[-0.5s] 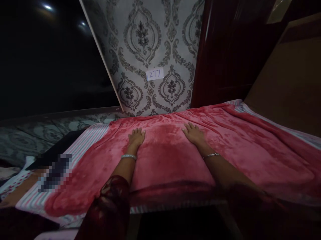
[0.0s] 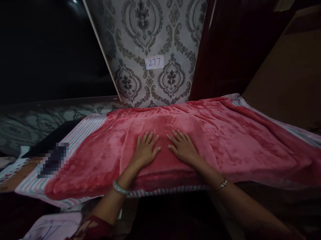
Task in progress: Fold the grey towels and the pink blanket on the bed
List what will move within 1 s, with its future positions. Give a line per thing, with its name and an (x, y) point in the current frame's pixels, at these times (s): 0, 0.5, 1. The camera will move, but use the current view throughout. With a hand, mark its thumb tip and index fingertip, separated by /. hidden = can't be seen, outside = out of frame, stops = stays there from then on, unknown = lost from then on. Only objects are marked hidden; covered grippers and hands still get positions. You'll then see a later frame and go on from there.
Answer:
left hand: (160, 147)/(159, 136) (134, 148)/(132, 140) (139, 168)/(141, 150)
right hand: (168, 144)/(167, 134) (194, 147)/(191, 137) (195, 165)/(192, 147)

